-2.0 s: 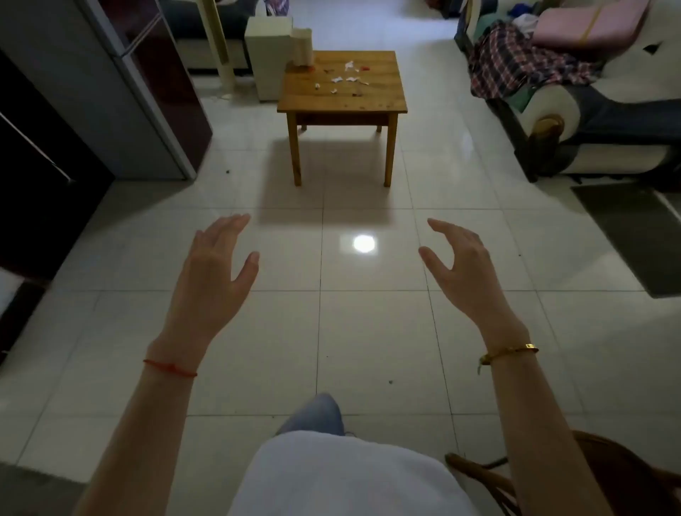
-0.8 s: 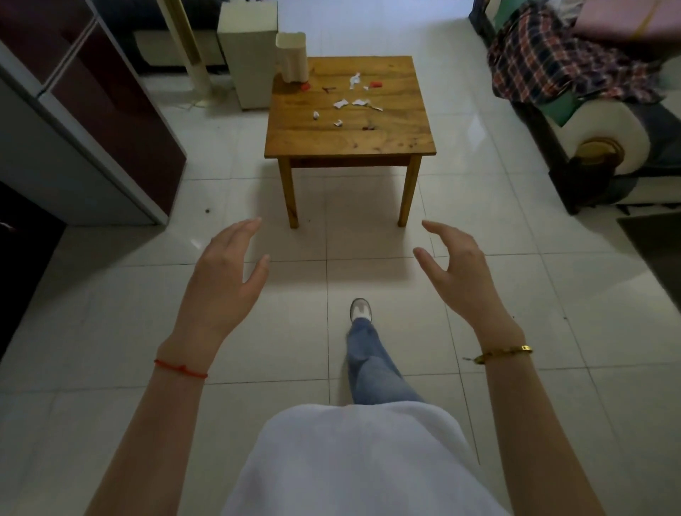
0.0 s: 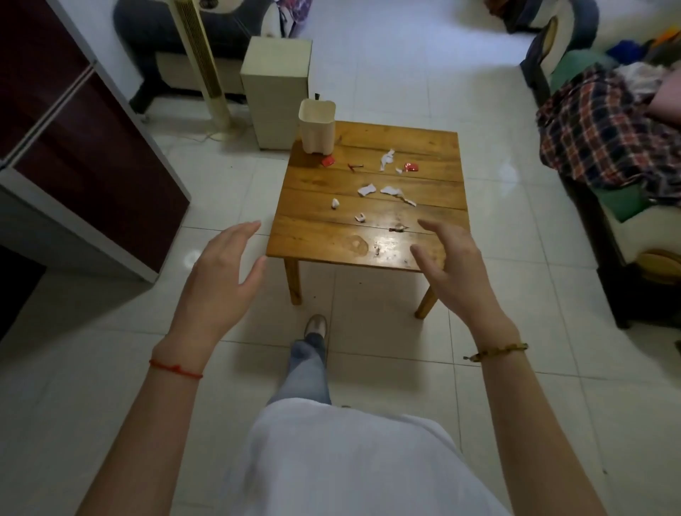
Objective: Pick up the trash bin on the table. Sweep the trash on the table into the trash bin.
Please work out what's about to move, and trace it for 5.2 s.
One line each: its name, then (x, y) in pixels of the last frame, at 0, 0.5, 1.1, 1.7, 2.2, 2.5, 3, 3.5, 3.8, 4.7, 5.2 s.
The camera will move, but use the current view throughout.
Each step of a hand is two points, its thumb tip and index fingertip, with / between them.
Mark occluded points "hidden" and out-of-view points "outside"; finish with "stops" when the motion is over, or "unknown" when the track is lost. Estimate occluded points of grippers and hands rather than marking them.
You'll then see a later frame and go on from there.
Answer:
small cream plastic trash bin: (317, 127) (317, 127) (317, 127) (317, 127) (316, 123) (316, 132) (332, 185) (354, 240) (354, 262) (342, 286) (342, 281)
left hand: (262, 257)/(258, 221) (256, 112)/(255, 90) (284, 79)/(280, 68) (303, 116)/(292, 115) (301, 123)/(302, 124) (297, 120)/(295, 130) (312, 172)/(309, 180) (335, 235)/(332, 236) (340, 263)/(333, 259) (336, 284)/(328, 282) (330, 283)/(322, 280)
right hand: (415, 247)/(419, 221) (361, 123)/(369, 109) (362, 86)/(368, 78) (354, 111)/(358, 106) (359, 124)/(363, 120) (360, 133)/(364, 130) (376, 177)/(381, 169) (380, 208)/(379, 200) (369, 218)/(367, 206) (355, 269)/(341, 261) (337, 211)/(333, 196)

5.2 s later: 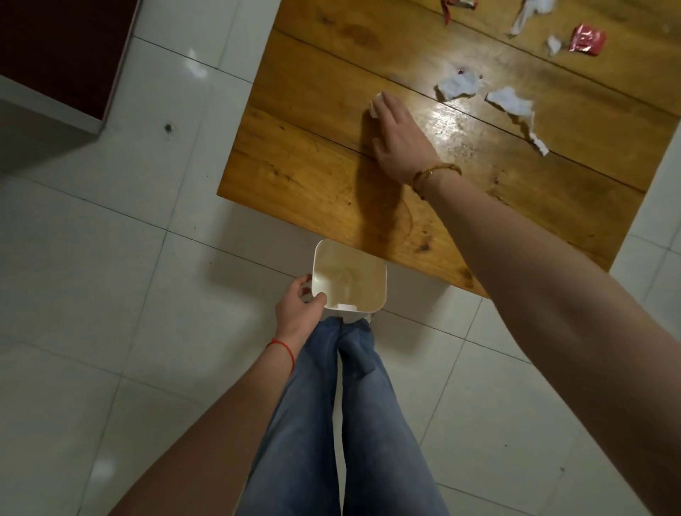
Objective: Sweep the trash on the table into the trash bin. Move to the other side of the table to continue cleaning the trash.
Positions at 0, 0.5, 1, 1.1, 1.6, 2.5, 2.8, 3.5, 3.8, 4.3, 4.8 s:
small cream plastic trash bin: (349, 279) (343, 288) (387, 303) (394, 305) (408, 306) (602, 511) outside outside outside outside outside
crumpled white paper wad: (376, 105) (350, 294) hidden hidden hidden hidden hidden hidden hidden hidden hidden
thin red wrapper strip: (480, 205) (480, 205) (480, 205) (472, 203) (561, 197) outside stops
left hand: (322, 295)/(313, 275) (327, 301)/(317, 281) (356, 317)/(347, 295) (362, 318)/(353, 296) (375, 327)/(367, 306) (555, 489)/(543, 434) outside outside outside outside outside
right hand: (379, 139)/(381, 96) (358, 280)/(339, 247) (480, 221)/(497, 191) (470, 228)/(485, 197) (394, 338)/(389, 310) outside outside outside outside outside outside

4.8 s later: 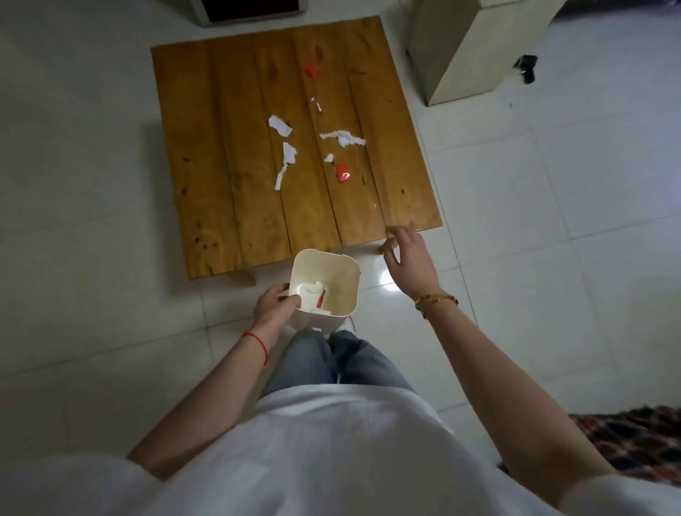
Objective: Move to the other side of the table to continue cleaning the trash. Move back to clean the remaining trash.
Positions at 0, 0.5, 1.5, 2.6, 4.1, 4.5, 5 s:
small cream plastic trash bin: (325, 288) (323, 284) (312, 276) (311, 274) (342, 282) (400, 269) (542, 222)
shiny red candy wrapper: (343, 172) (343, 172) (315, 272) (433, 135) stops
white tissue piece with thin tail: (287, 157) (287, 157) (287, 157) (274, 176) hidden hidden hidden
left hand: (299, 303)/(294, 286) (307, 298)/(300, 290) (306, 284)/(300, 277) (296, 286)/(288, 278) (316, 294)/(308, 275) (372, 270)/(367, 251) (517, 225)/(506, 211)
right hand: (387, 245)/(386, 230) (344, 206)/(343, 189) (323, 267)/(309, 256) (285, 199)/(280, 179) (388, 273)/(389, 255) (459, 287)/(463, 270) (632, 245)/(631, 227)

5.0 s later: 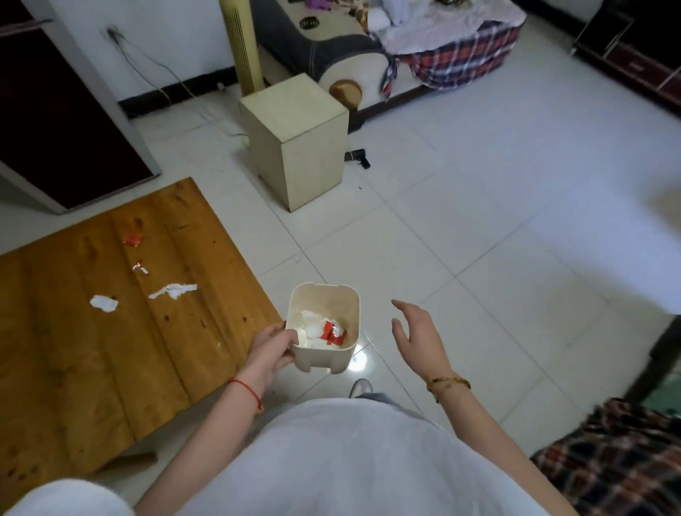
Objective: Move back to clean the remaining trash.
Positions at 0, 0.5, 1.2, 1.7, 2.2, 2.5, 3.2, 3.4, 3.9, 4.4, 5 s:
small cream plastic trash bin: (323, 325) (346, 252) (286, 165) (253, 171) (255, 198) (250, 220) (261, 243) (259, 245) (258, 238) (241, 215) (232, 211)
long twisted white tissue: (173, 290) (173, 290) (173, 290) (173, 290) (173, 290) (173, 290) (176, 284) (203, 268) (252, 228) hidden hidden
flat red candy wrapper: (133, 239) (133, 239) (133, 239) (133, 239) (133, 239) (133, 239) (133, 239) (133, 239) (133, 239) (133, 239) (165, 257)
left hand: (295, 341)/(292, 325) (326, 266)/(320, 257) (279, 178)/(270, 182) (254, 176)/(248, 195) (256, 206)/(256, 222) (259, 228)/(256, 241) (274, 248)/(272, 260) (271, 250)/(271, 261) (270, 242)/(269, 254) (252, 218)/(252, 232) (243, 213)/(242, 224)
right hand: (396, 320)/(394, 302) (404, 237)/(398, 224) (317, 133)/(308, 129) (249, 129)/(237, 131) (217, 170)/(206, 177) (190, 218)/(177, 228) (194, 268)/(182, 282) (218, 253)/(209, 267) (242, 224)/(237, 236) (163, 212)/(145, 219) (170, 221)/(160, 233)

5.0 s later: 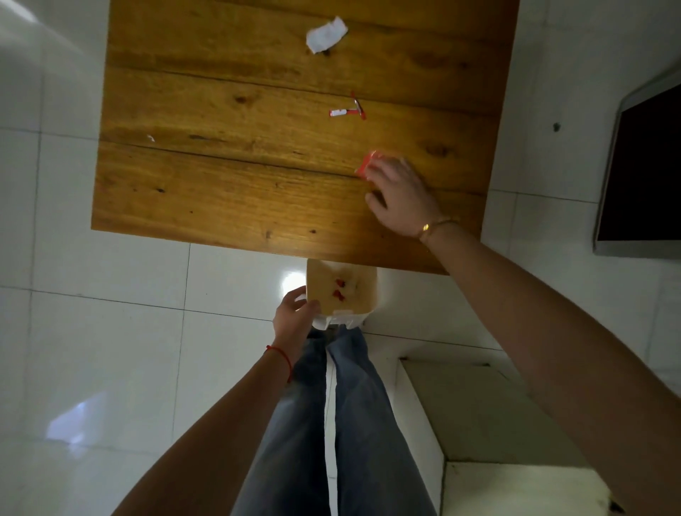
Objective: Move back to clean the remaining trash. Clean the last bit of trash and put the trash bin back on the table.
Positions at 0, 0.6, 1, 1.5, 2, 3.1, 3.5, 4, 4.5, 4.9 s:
small cream plastic trash bin: (340, 293) (326, 288) (319, 284) (308, 293) (300, 325) (619, 393) outside outside outside outside
flat red candy wrapper: (369, 164) (568, 65) stops
torn red and white wrapper strip: (349, 110) (349, 110) (338, 115) (302, 275) hidden hidden hidden hidden hidden hidden
left hand: (317, 305)/(309, 289) (300, 297)/(291, 284) (295, 289)/(283, 279) (290, 310)/(280, 297) (264, 349)/(257, 324) (548, 380)/(568, 367) outside outside outside outside
right hand: (369, 192)/(363, 167) (348, 193)/(347, 163) (333, 147)/(336, 115) (310, 310)/(303, 284) (350, 324)/(349, 290) (670, 407)/outside outside outside outside outside

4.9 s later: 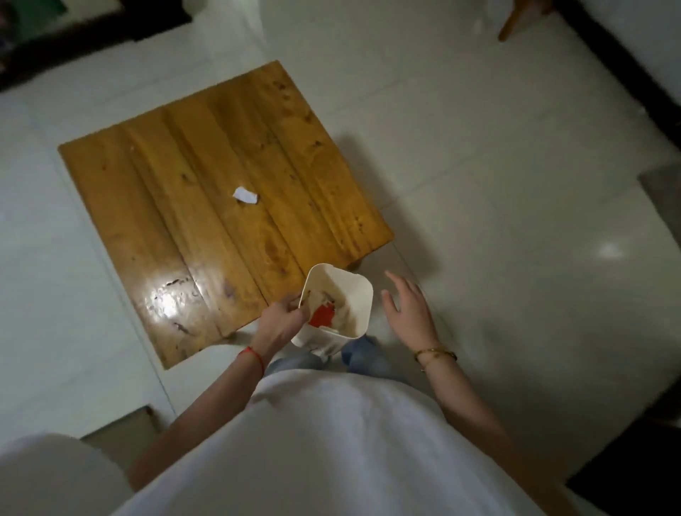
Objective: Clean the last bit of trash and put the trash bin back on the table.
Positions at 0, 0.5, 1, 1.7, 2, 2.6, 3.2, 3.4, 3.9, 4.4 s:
small cream plastic trash bin: (334, 307) (328, 306) (309, 311) (313, 311) (312, 310) (316, 313) (318, 291) (308, 280) (237, 226) (192, 199)
rectangular white tissue piece: (246, 195) (246, 195) (246, 195) (240, 202) (261, 249) (322, 293) stops
left hand: (308, 311)/(312, 296) (308, 321)/(303, 311) (294, 323)/(286, 322) (301, 327)/(293, 322) (301, 324)/(292, 322) (308, 326)/(297, 329) (306, 316)/(299, 303) (297, 307)/(290, 295) (223, 249)/(213, 238) (181, 225)/(176, 209)
right hand: (384, 290)/(387, 271) (350, 263)/(343, 247) (286, 234)/(278, 219) (259, 223)/(250, 206) (289, 272)/(276, 258) (325, 301)/(316, 287) (344, 280)/(337, 282) (336, 271)/(328, 271) (267, 220)/(264, 207) (220, 198)/(221, 188)

